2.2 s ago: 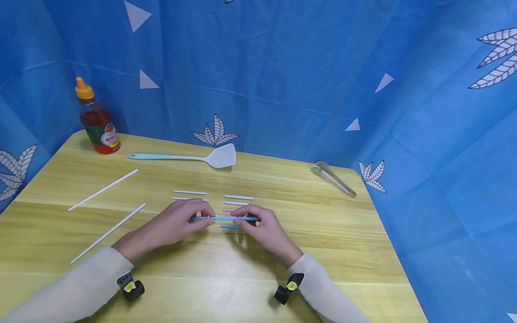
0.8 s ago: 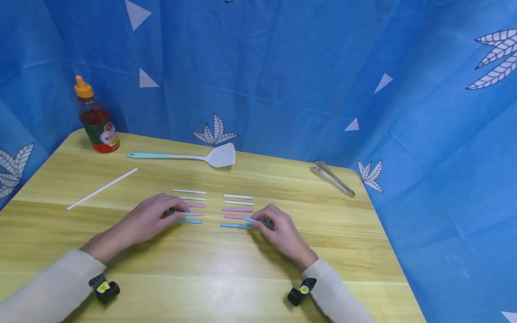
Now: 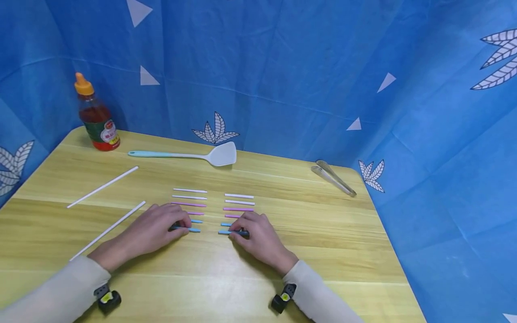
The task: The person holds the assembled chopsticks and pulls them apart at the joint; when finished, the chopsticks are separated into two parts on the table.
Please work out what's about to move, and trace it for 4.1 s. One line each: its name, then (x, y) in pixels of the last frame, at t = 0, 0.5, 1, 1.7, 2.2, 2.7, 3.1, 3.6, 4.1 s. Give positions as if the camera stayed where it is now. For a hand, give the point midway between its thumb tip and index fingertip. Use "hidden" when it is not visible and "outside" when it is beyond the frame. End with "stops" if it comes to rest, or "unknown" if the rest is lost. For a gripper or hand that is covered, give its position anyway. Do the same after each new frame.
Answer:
white chopstick tip half: (89, 246) (89, 246) (90, 243) (104, 226) (154, 229) (175, 230) (193, 227) (198, 226) (188, 221)
white chopstick handle half: (128, 215) (128, 215) (131, 213) (140, 213) (190, 223) (207, 228) (224, 227) (229, 227) hidden
left hand: (193, 229) (189, 226) (138, 218) (131, 218) (178, 224) (200, 226) (204, 227) (208, 226) (195, 222)
right hand: (232, 233) (231, 234) (231, 234) (230, 232) (216, 225) (208, 227) (219, 228) (224, 229) unknown

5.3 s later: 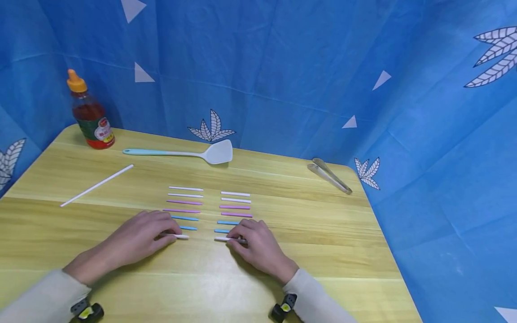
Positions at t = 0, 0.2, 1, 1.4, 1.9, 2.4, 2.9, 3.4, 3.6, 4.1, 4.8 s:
white chopstick tip half: (79, 196) (79, 196) (79, 196) (79, 196) (80, 195) (131, 201) (171, 224) (189, 225) (191, 223) (184, 225) (160, 228)
white chopstick handle half: (115, 175) (115, 175) (115, 175) (115, 175) (116, 176) (165, 194) (204, 224) (221, 226) (223, 224) (231, 224) (245, 234)
left hand: (182, 236) (184, 236) (186, 232) (145, 190) (106, 182) (151, 197) (196, 222) (202, 226) (204, 225) (194, 225) (174, 228)
right hand: (229, 240) (228, 240) (228, 240) (228, 240) (228, 239) (235, 220) (220, 223) (221, 226) (223, 225) (237, 225) (242, 235)

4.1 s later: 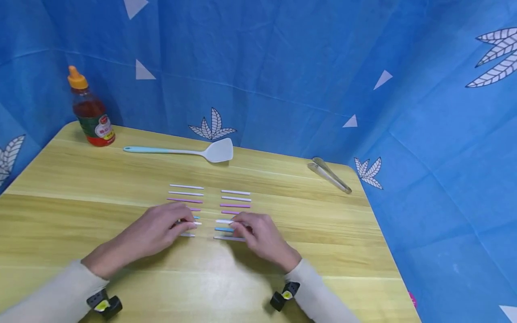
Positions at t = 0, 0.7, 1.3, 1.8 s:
white chopstick tip half: (185, 223) (161, 225) (169, 242) hidden
white chopstick handle half: (232, 223) (246, 233) (228, 248) hidden
left hand: (194, 224) (174, 226) (183, 242) unknown
right hand: (237, 224) (242, 234) (227, 249) unknown

